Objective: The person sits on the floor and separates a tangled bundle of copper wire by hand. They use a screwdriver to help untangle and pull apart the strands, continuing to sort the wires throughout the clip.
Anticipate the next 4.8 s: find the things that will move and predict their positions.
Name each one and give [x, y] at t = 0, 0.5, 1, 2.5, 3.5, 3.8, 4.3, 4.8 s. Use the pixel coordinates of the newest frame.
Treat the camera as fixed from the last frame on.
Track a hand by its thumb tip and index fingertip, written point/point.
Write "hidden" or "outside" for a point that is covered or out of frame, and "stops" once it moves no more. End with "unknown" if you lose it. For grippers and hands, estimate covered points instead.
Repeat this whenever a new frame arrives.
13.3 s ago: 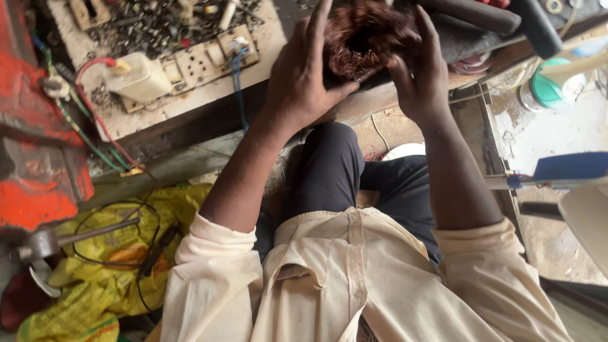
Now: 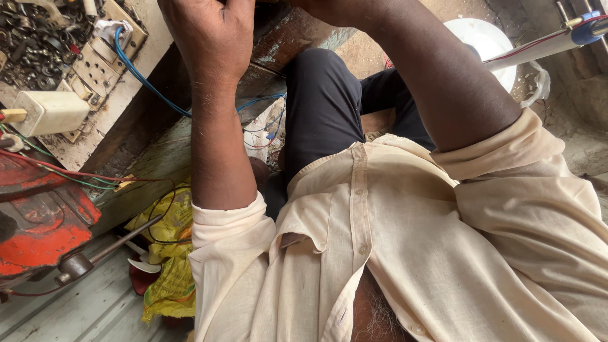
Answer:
tangled copper wire bundle on a metal motor core: hidden outside outside outside [302, 1] outside outside outside

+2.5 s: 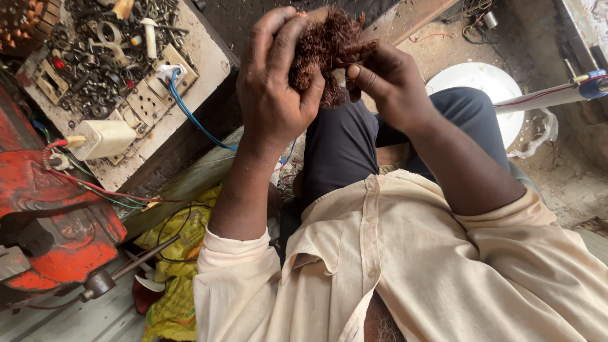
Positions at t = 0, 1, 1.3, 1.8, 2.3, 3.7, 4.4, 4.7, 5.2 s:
left hand: [318, 70]/[302, 17] [328, 75]/[314, 24] [326, 73]/[310, 23] [325, 70]/[309, 18] [322, 73]/[306, 25] [320, 71]/[296, 23] stops
right hand: [352, 69]/[343, 57] [361, 65]/[350, 82] [379, 81]/[386, 67] [358, 80]/[341, 68] [341, 82]/[334, 67] [331, 118]/[344, 74] [357, 99]/[356, 83] [348, 83]/[336, 64] [338, 83]/[325, 63]

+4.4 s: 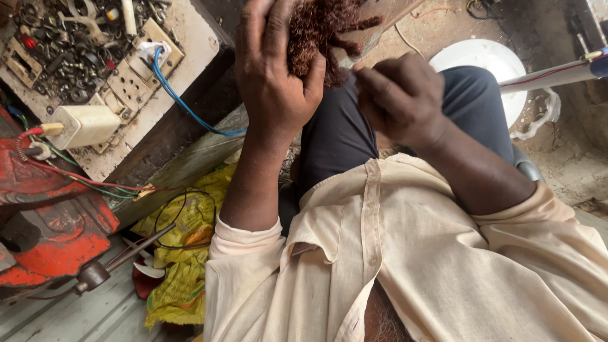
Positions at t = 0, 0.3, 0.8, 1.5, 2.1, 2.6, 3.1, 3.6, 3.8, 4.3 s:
tangled copper wire bundle on a metal motor core: [321, 30] [323, 30] [323, 29] [328, 37] [320, 39] [329, 44] [336, 47] [336, 43] [333, 36] [333, 34]
left hand: [319, 51]/outside [322, 50]/outside [324, 48]/outside [327, 55]/outside [326, 53]/outside [319, 67]/[295, 8] [344, 70]/[314, 9] [336, 64]/outside [334, 61]/outside [333, 59]/outside
right hand: [358, 81]/[357, 64] [348, 63]/[335, 42] [337, 64]/[323, 41] [339, 60]/[331, 43] [337, 55]/[359, 40] [352, 67]/[356, 53] [360, 57]/[355, 68] [383, 43]/[373, 63] [379, 57]/[393, 43] [362, 58]/[345, 43]

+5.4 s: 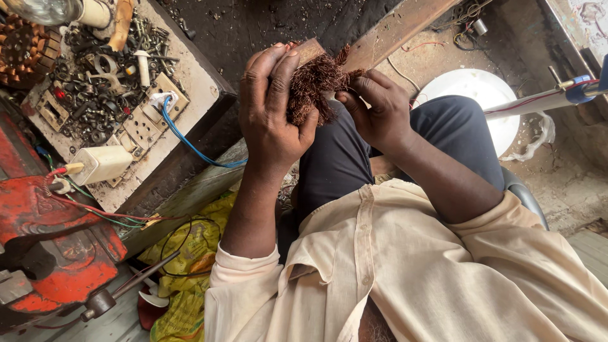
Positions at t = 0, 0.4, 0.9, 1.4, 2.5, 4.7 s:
tangled copper wire bundle on a metal motor core: [314, 82] [314, 83] [313, 85] [292, 80] [292, 69] [269, 50]
left hand: [317, 101]/[294, 50] [321, 100]/[294, 51] [320, 102]/[293, 53] [282, 105]/[267, 47] [299, 81]/[267, 39] [298, 94]/[263, 67]
right hand: [336, 94]/[345, 86] [338, 92]/[344, 100] [345, 89]/[349, 110] [359, 113]/[362, 111] [313, 117]/[309, 105] outside

